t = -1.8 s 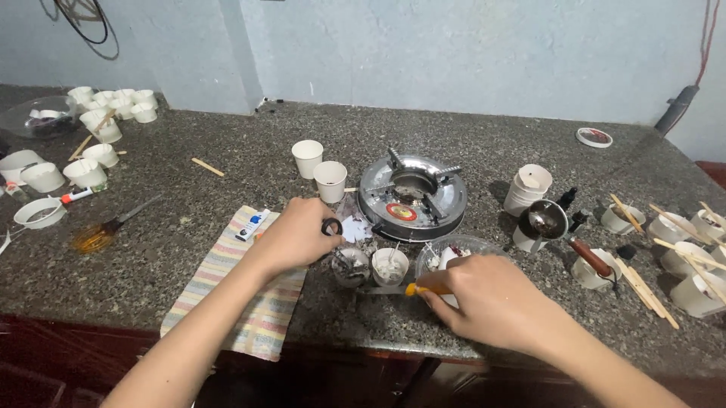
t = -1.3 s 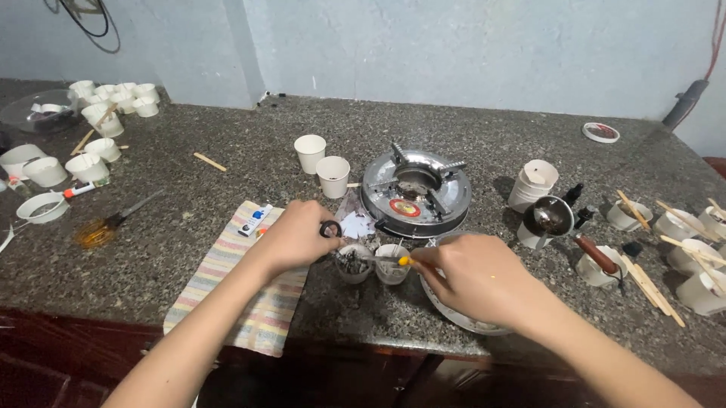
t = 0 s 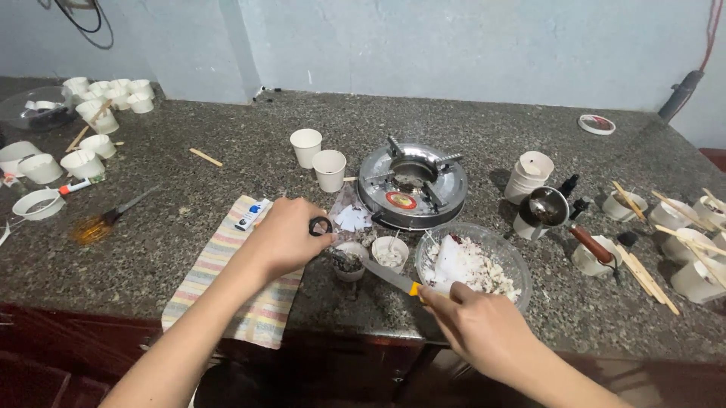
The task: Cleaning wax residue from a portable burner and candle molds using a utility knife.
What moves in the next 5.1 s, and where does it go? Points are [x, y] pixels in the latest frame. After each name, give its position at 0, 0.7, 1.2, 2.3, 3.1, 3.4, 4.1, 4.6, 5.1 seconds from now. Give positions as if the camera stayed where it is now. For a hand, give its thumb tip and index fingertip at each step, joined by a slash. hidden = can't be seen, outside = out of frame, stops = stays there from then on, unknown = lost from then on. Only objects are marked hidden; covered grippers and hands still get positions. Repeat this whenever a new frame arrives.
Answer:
yellow-handled knife: [411, 288] [414, 296] [399, 291] [395, 290] [383, 310] [383, 309] [415, 311] [409, 309] [397, 310]
black-handled scissors: [322, 228] [317, 205] [338, 204] [348, 224] [296, 251] [295, 262] [345, 263] [348, 295] [360, 280]
left hand: [336, 236]/[330, 237] [333, 211]/[332, 203] [349, 205]/[344, 209] [361, 231]/[359, 222] [307, 252]/[306, 239] [305, 260]/[304, 267] [353, 263]/[353, 250] [355, 298]/[358, 286] [361, 288]/[361, 273]
right hand: [430, 314]/[422, 288] [437, 310]/[421, 292] [409, 324]/[398, 299] [404, 312]/[388, 297] [402, 353]/[387, 320] [411, 360]/[385, 314] [436, 371]/[428, 311] [423, 363]/[418, 314] [406, 343]/[408, 310]

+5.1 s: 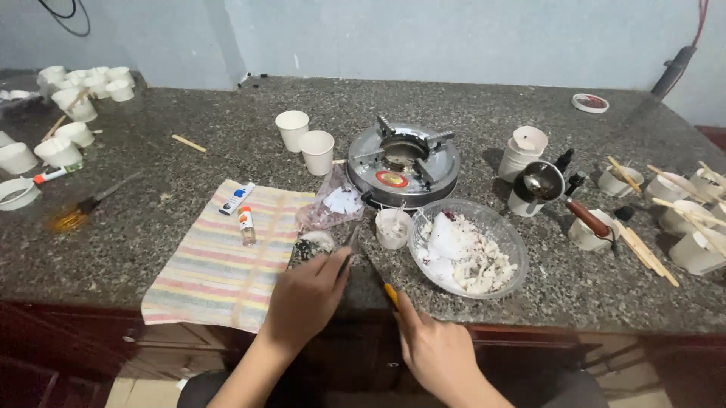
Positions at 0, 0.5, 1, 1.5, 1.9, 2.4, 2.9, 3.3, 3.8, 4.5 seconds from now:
yellow-handled knife: [388, 289] [412, 298] [386, 289] [410, 307] [376, 321] [360, 322] [332, 288] [346, 272] [390, 300] [394, 301]
black-handled scissors: [347, 256] [335, 277] [326, 286] [266, 328] [292, 331] [336, 320] [305, 283] [302, 287] [258, 325] [282, 311]
left hand: [348, 265]/[348, 249] [335, 284]/[334, 263] [326, 295]/[325, 275] [270, 328]/[261, 328] [294, 329]/[289, 325] [344, 323]/[336, 312] [311, 283]/[304, 277] [307, 285]/[301, 278] [258, 331]/[260, 323] [293, 310]/[297, 298]
right hand: [398, 322]/[399, 289] [425, 331]/[427, 305] [421, 323]/[402, 286] [422, 342]/[427, 313] [386, 349]/[386, 335] [363, 347]/[356, 348] [335, 316]/[333, 311] [351, 295]/[345, 297] [399, 328]/[388, 319] [404, 324]/[395, 318]

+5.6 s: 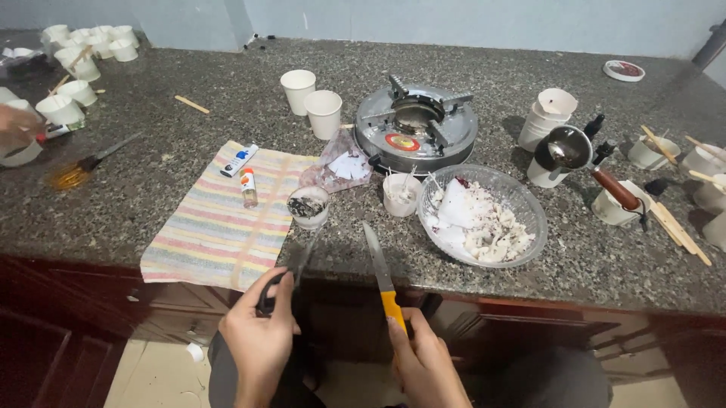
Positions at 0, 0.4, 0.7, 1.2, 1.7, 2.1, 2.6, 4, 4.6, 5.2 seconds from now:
yellow-handled knife: [388, 295] [367, 297] [361, 296] [333, 235] [331, 227] [349, 226] [268, 217] [279, 222] stops
black-handled scissors: [284, 286] [332, 282] [336, 283] [290, 228] [307, 237] [277, 228] [248, 207] [251, 222] stops
short paper cup of dark wax scraps: [309, 207] [309, 207] [309, 207] [309, 207] [309, 207] [309, 207] [309, 207] [309, 207] [302, 207] [279, 123]
left hand: [286, 278]/[291, 274] [327, 284]/[331, 280] [339, 286]/[339, 280] [289, 227]/[292, 221] [308, 238]/[306, 227] [274, 226]/[267, 213] [232, 206]/[233, 188] [311, 207]/[306, 209] [231, 154]/[232, 157] [219, 150]/[217, 153]
right hand: [391, 320]/[385, 326] [366, 321]/[363, 328] [357, 315]/[359, 340] [335, 254]/[338, 278] [333, 246]/[338, 268] [350, 251]/[351, 267] [252, 224]/[251, 239] [342, 217]/[344, 190] [301, 226]/[281, 183] [280, 139]/[277, 112]

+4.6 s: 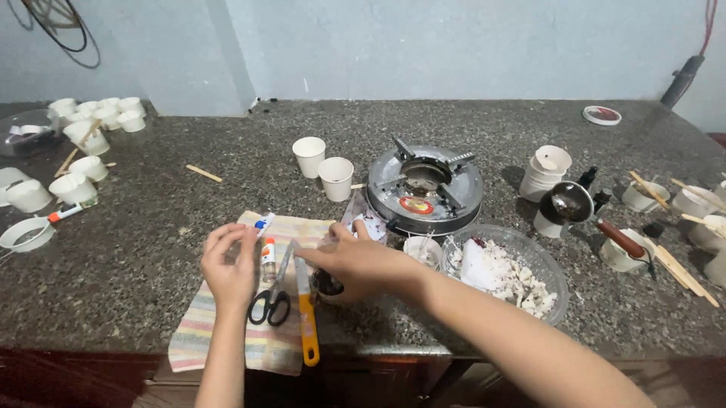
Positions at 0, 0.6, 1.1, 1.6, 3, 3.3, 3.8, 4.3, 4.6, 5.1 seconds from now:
short paper cup of dark wax scraps: [329, 284] [296, 197] [309, 197] stops
short paper cup of white wax and wicks: [422, 252] [422, 252] [422, 252] [422, 252] [422, 252] [422, 252] [422, 252] [414, 272] [421, 271] [422, 271]
orange-topped lighter: [268, 258] [268, 258] [268, 258] [268, 258] [268, 258] [268, 258] [268, 258] [264, 252] [262, 245] [227, 245]
left hand: [252, 230]/[253, 234] [240, 229]/[238, 230] [241, 235]/[239, 236] [368, 226]/[364, 226] [402, 237]/[402, 236] [392, 227]/[386, 231] [277, 268]/[267, 271] [282, 249]/[261, 247] [271, 248]/[268, 241] [245, 243]/[245, 231]
right hand: [328, 302]/[305, 260] [299, 214]/[293, 186] [330, 181]/[342, 180] [476, 212]/[476, 206] [472, 212]/[471, 210] [474, 212]/[473, 210] [442, 266]/[444, 263] [440, 273]/[430, 274] [421, 279]/[427, 281] [315, 339]/[326, 352]

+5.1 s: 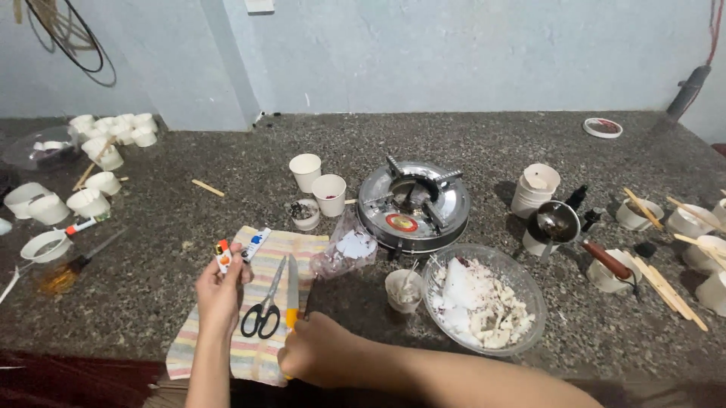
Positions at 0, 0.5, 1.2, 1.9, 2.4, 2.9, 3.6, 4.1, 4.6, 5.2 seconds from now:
yellow-handled knife: [292, 311] [356, 229] [382, 212] [383, 221] [378, 222] [415, 179] [460, 170] [445, 185] [457, 179] [457, 166]
orange-topped lighter: [225, 258] [247, 248] [286, 240] [290, 240] [291, 240] [298, 212] [352, 203] [259, 233] stops
left hand: [239, 258]/[241, 246] [229, 237]/[267, 244] [270, 224]/[304, 238] [276, 223]/[308, 239] [274, 223]/[308, 242] [307, 201]/[307, 201] [339, 177]/[359, 215] [234, 222]/[271, 236] [232, 222]/[273, 239] [237, 227]/[269, 238]
right hand: [301, 351]/[309, 364] [363, 215]/[374, 219] [391, 207]/[397, 204] [390, 213]/[400, 219] [385, 214]/[390, 215] [449, 173]/[452, 172] [500, 169]/[501, 168] [462, 188]/[469, 188] [478, 184]/[487, 181] [484, 173]/[489, 171]

